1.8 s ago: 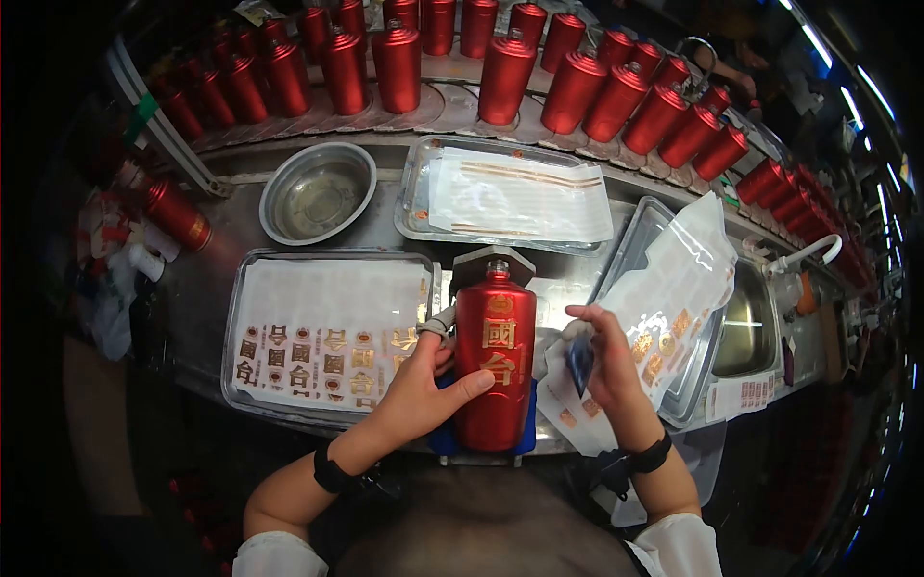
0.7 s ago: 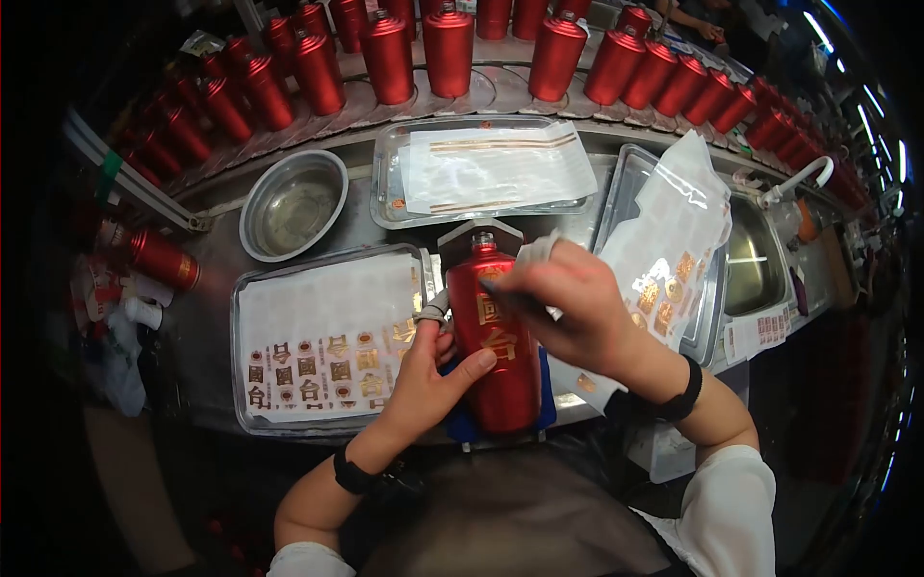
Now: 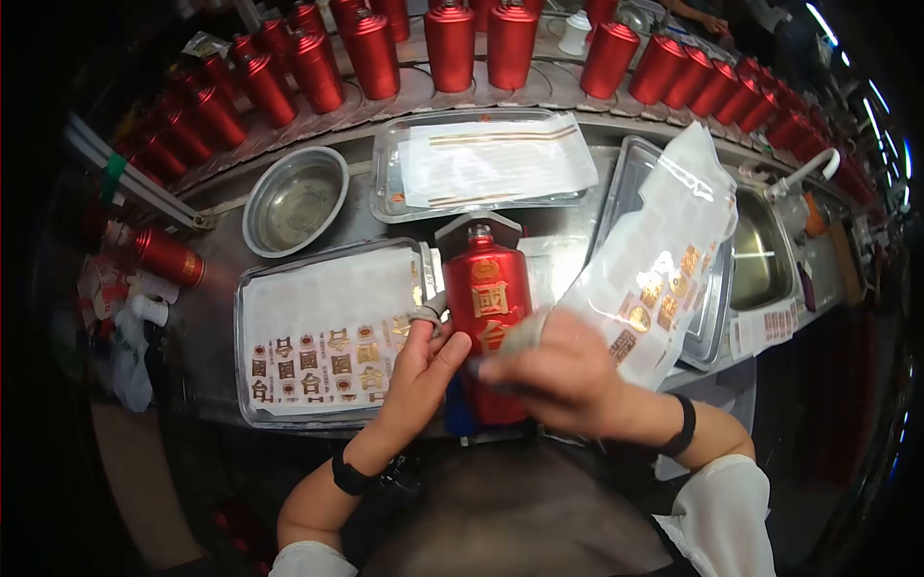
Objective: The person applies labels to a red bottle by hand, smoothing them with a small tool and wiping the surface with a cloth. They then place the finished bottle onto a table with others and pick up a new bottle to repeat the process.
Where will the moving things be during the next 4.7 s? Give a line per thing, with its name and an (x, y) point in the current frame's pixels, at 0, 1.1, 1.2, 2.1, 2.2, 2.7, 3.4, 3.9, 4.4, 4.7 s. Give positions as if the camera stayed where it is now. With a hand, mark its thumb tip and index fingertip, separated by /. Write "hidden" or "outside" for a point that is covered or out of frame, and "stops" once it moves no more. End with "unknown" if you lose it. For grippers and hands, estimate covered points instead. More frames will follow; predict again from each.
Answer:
small dark blue squeegee: (494, 375) (585, 340) (583, 343) (567, 358) (568, 355) (559, 351) hidden hidden (608, 386) (595, 371)
left hand: (463, 337)/(456, 300) (523, 391)/(534, 353) (513, 386)/(522, 346) (481, 329)/(494, 292) (464, 337)/(476, 296) (465, 360)/(459, 308) (525, 364)/(483, 254) (571, 362)/(554, 268) (576, 360)/(545, 254) (550, 356)/(531, 250)
right hand: (507, 387)/(496, 374) (581, 331)/(590, 313) (577, 335)/(587, 316) (564, 348)/(573, 329) (563, 350)/(568, 332) (566, 321)/(555, 318) (571, 345)/(567, 288) (567, 369)/(557, 267) (556, 353)/(547, 241) (537, 332)/(528, 243)

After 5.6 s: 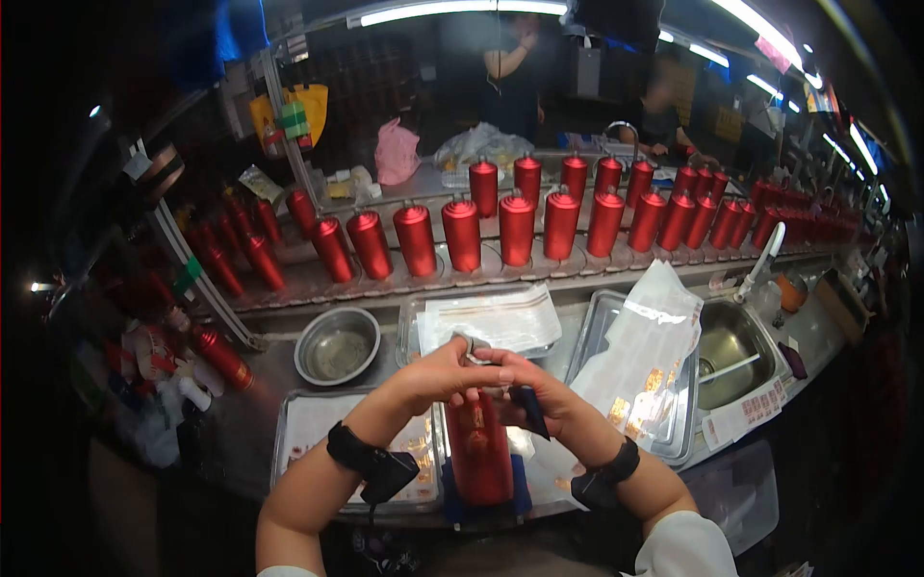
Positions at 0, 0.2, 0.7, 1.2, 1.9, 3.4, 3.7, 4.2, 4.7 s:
small dark blue squeegee: (531, 410) (532, 410) (523, 408) (535, 454) (572, 448) (643, 467) (607, 465) (586, 476) (567, 450)
left hand: (504, 376)/(478, 365) (510, 374)/(486, 364) (502, 375)/(478, 367) (497, 421)/(476, 388) (413, 386)/(377, 345) (453, 398)/(433, 371) (454, 407)/(439, 382) (456, 418)/(426, 379) (459, 427)/(427, 383)
right hand: (492, 373)/(477, 354) (493, 370)/(479, 355) (485, 372)/(473, 359) (495, 418)/(486, 386) (542, 421)/(530, 401) (627, 436)/(614, 426) (586, 432)/(572, 424) (560, 443)/(547, 432) (570, 406)/(549, 416)

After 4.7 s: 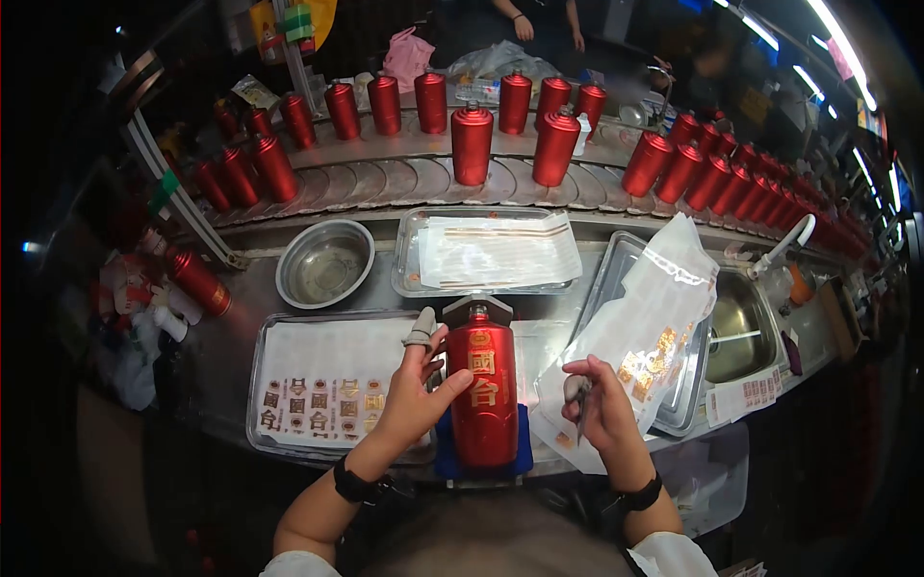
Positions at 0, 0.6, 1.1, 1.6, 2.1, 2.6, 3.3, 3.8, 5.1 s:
small dark blue squeegee: (582, 411) (535, 377) (545, 387) (525, 361) (516, 396) (502, 314) (505, 406) (529, 371) (595, 372)
left hand: (466, 375)/(430, 316) (475, 388)/(479, 347) (489, 416)/(503, 388) (456, 402)/(464, 370) (463, 387)/(478, 360) (419, 370)/(424, 344) (458, 401)/(442, 358) (448, 398)/(432, 353) (433, 422)/(438, 387)
right hand: (591, 361)/(566, 369) (538, 374)/(538, 343) (548, 384)/(547, 355) (518, 369)/(528, 348) (504, 404)/(513, 384) (491, 320)/(493, 301) (497, 419)/(504, 393) (524, 363)/(536, 355) (596, 366)/(596, 352)

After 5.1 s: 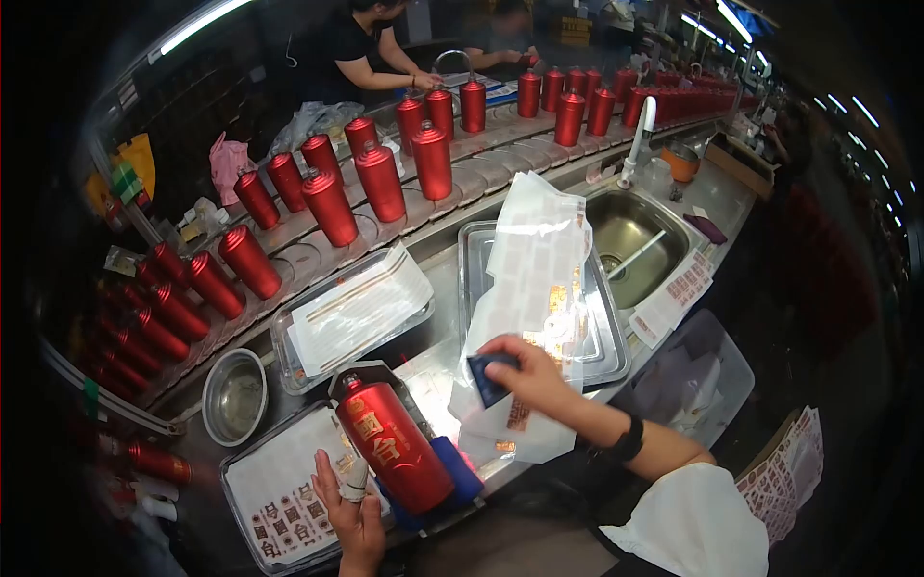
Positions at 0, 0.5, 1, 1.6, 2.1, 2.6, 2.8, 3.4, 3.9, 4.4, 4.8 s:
small dark blue squeegee: (489, 376) (572, 312) (579, 321) (583, 322) (592, 298) (653, 255) (648, 267) (644, 277) (648, 259) (591, 318) (530, 414)
clear decal strip with round gold emblem: (557, 314) (557, 314) (556, 329) (553, 335) (558, 317) (621, 257) (621, 265) (620, 266) (622, 248) (509, 314) (432, 419)
left hand: (372, 495)/(361, 463) (364, 490)/(348, 455) (366, 487)/(344, 454) (362, 488)/(339, 458) (359, 490)/(340, 461) (354, 479)/(337, 455) (351, 480)/(332, 456) (356, 480)/(338, 456) (340, 469)/(320, 440) (332, 462)/(302, 414) (414, 465)/(378, 400)
right hand: (486, 372)/(481, 358) (562, 308)/(558, 286) (563, 308)/(563, 292) (561, 303)/(563, 299) (566, 282)/(561, 273) (640, 233)/(645, 235) (641, 251)/(646, 245) (628, 270)/(637, 257) (637, 227)/(641, 229) (540, 273)/(549, 271) (462, 362)/(464, 352)

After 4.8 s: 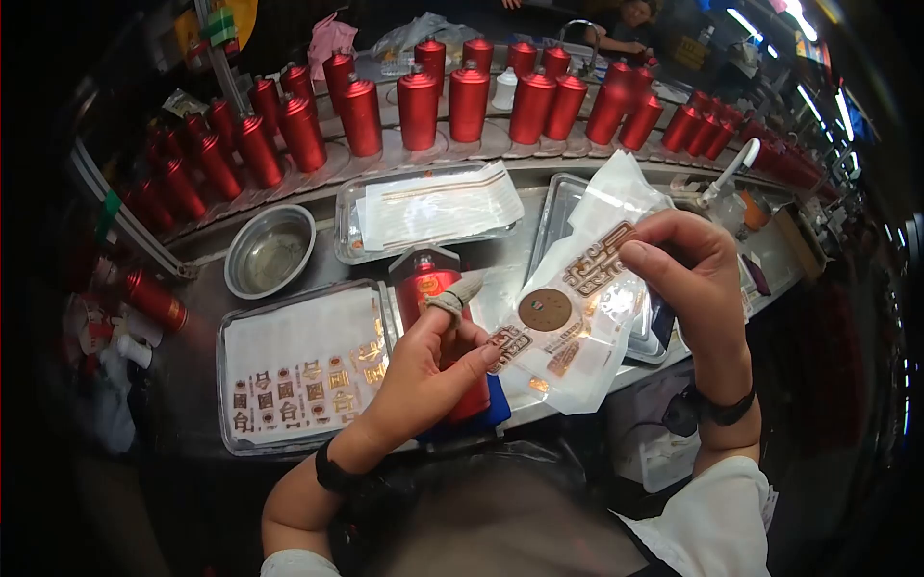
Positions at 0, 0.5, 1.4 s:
small dark blue squeegee: (664, 320) (555, 390) (548, 399)
clear decal strip with round gold emblem: (546, 309) (449, 374) (452, 373)
left hand: (492, 358)/(472, 282) (384, 392)/(376, 350) (431, 389)/(386, 328)
right hand: (624, 253)/(622, 247) (519, 354)/(523, 353) (515, 365)/(518, 367)

